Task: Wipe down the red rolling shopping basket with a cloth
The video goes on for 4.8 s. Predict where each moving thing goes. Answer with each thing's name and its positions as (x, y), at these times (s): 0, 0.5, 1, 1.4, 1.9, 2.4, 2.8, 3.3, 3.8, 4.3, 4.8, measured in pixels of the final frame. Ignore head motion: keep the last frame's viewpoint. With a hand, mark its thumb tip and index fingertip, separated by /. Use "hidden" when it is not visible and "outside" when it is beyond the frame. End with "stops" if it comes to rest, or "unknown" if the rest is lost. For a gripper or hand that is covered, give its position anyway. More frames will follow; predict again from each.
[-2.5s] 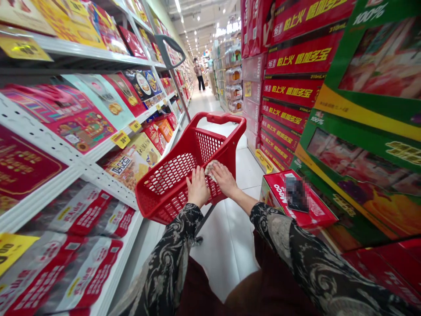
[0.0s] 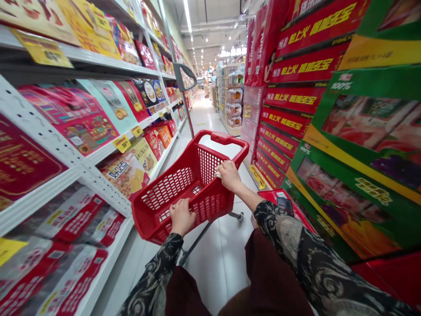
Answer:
white floral cloth: (219, 172) (209, 183) (211, 191) (218, 206) (232, 216) (232, 217) (233, 231) (230, 249) (234, 236) (227, 217) (220, 214)
left hand: (190, 211)/(188, 199) (197, 209)/(195, 199) (217, 196)/(217, 192) (218, 200)/(219, 198) (225, 203)/(226, 200) (216, 201)/(216, 203) (212, 202)/(211, 206) (233, 238)/(234, 229) (227, 236)/(225, 238) (215, 216)/(221, 216) (215, 212)/(216, 205)
right hand: (219, 171)/(217, 170) (208, 183)/(205, 180) (214, 205)/(213, 186) (221, 202)/(218, 196) (234, 212)/(226, 204) (243, 217)/(241, 221) (243, 224)/(239, 228) (232, 227)/(232, 227) (236, 215)/(238, 206) (223, 245)/(212, 233) (223, 208)/(221, 200)

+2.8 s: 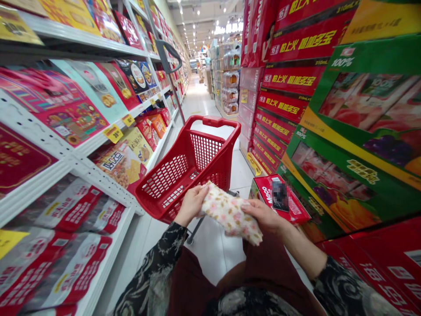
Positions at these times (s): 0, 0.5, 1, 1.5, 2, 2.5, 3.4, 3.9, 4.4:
white floral cloth: (230, 213) (226, 229) (230, 218) (223, 202) (217, 199) (214, 195) (201, 177) (193, 180) (192, 183)
left hand: (209, 188)/(208, 192) (229, 220)/(230, 212) (224, 218)/(222, 220) (211, 201)/(218, 200) (212, 197)/(213, 191) (216, 195)/(212, 188) (199, 182)/(200, 171) (191, 186)/(191, 174) (191, 190)/(190, 178)
right hand: (239, 207)/(234, 211) (228, 210)/(228, 210) (232, 199)/(234, 191) (220, 227)/(209, 216) (219, 193)/(217, 186) (219, 197)/(215, 191) (202, 174)/(200, 168) (206, 178)/(201, 168) (201, 179)/(197, 169)

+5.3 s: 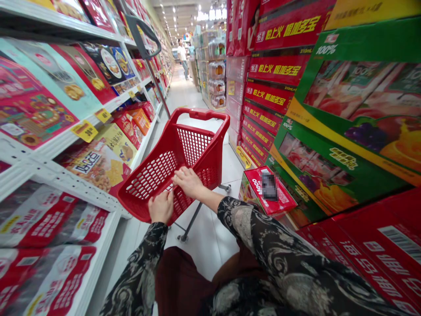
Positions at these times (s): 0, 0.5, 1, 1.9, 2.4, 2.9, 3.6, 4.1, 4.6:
red rolling shopping basket: (176, 164) (175, 166) (177, 168) (176, 168) (175, 168) (176, 169) (173, 174) (173, 174) (170, 179)
white floral cloth: (175, 178) (201, 151) (192, 161) (205, 148) (215, 136) (197, 155) (184, 170) stops
left hand: (171, 192)/(172, 193) (168, 194)/(169, 195) (163, 198)/(164, 198) (163, 199)/(164, 199) (164, 199)/(165, 199) (164, 199)/(166, 199) (143, 218)/(145, 208) (169, 254)/(175, 251) unknown
right hand: (177, 181)/(172, 177) (205, 157)/(199, 152) (192, 169)/(188, 163) (202, 152)/(198, 146) (214, 140)/(208, 136) (202, 163)/(194, 153) (188, 174)/(184, 170) (195, 174)/(185, 168) (183, 174)/(181, 171)

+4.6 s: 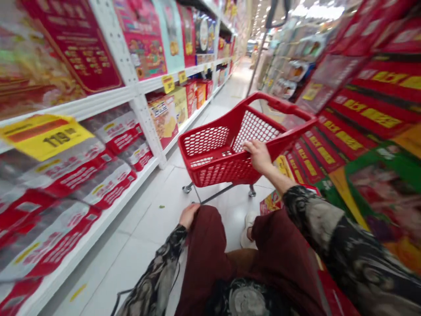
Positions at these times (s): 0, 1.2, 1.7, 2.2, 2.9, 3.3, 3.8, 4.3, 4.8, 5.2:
red rolling shopping basket: (237, 145) (241, 143) (240, 143) (242, 141) (247, 141) (250, 142) (256, 145) stops
white floral cloth: (247, 147) (244, 144) (227, 149) (251, 140) (245, 146) (250, 150) (254, 153) (232, 181) (239, 166) (248, 167)
right hand: (246, 147)/(243, 145) (243, 146)/(241, 143) (225, 153)/(223, 150) (253, 144)/(249, 137) (243, 151)/(241, 145) (250, 154)/(247, 147) (254, 161)/(250, 151) (233, 191)/(228, 184) (240, 175)/(237, 165) (253, 176)/(250, 163)

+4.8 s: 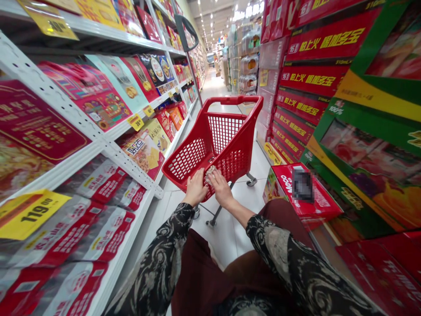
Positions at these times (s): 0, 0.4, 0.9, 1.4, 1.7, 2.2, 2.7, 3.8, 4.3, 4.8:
white floral cloth: (210, 175) (219, 172) (214, 178) (219, 161) (215, 181) (216, 156) (223, 155) (236, 176) (211, 181) (214, 178)
left hand: (204, 187)/(204, 169) (204, 185)/(205, 167) (206, 186)/(206, 168) (207, 186)/(206, 167) (209, 186)/(207, 167) (195, 190)/(196, 184) (219, 191)/(216, 178) (218, 187)/(213, 179) (202, 193)/(204, 181) (203, 192)/(206, 181)
right hand: (215, 183)/(208, 174) (226, 179)/(218, 168) (218, 188)/(212, 180) (223, 171)/(218, 157) (222, 191)/(212, 180) (222, 159)/(213, 151) (222, 159)/(218, 157) (238, 179)/(231, 173) (209, 186)/(206, 181) (216, 185)/(210, 178)

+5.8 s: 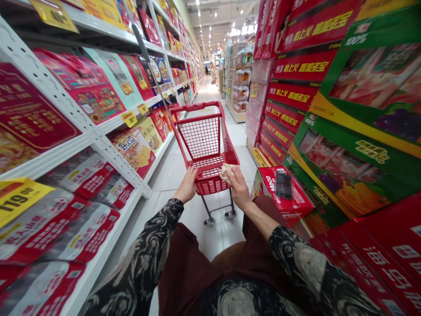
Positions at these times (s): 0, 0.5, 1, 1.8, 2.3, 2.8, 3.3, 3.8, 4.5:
red rolling shopping basket: (205, 149) (201, 149) (200, 150) (194, 147) (191, 148) (193, 146) (195, 148) stops
white floral cloth: (226, 173) (205, 187) (216, 180) (217, 182) (222, 173) (225, 173) (227, 172) (212, 170) (203, 172)
left hand: (193, 185)/(198, 169) (191, 189)/(200, 177) (193, 187)/(201, 177) (204, 186)/(208, 173) (203, 185)/(207, 173) (206, 184)/(211, 172) (207, 184)/(213, 173) (190, 188)/(187, 172) (196, 190)/(196, 173)
right hand: (232, 182)/(224, 173) (208, 197)/(202, 193) (221, 187)/(214, 181) (221, 189)/(215, 183) (227, 180)/(222, 169) (232, 179)/(226, 168) (234, 178)/(228, 166) (209, 175)/(206, 168) (203, 178)/(200, 171)

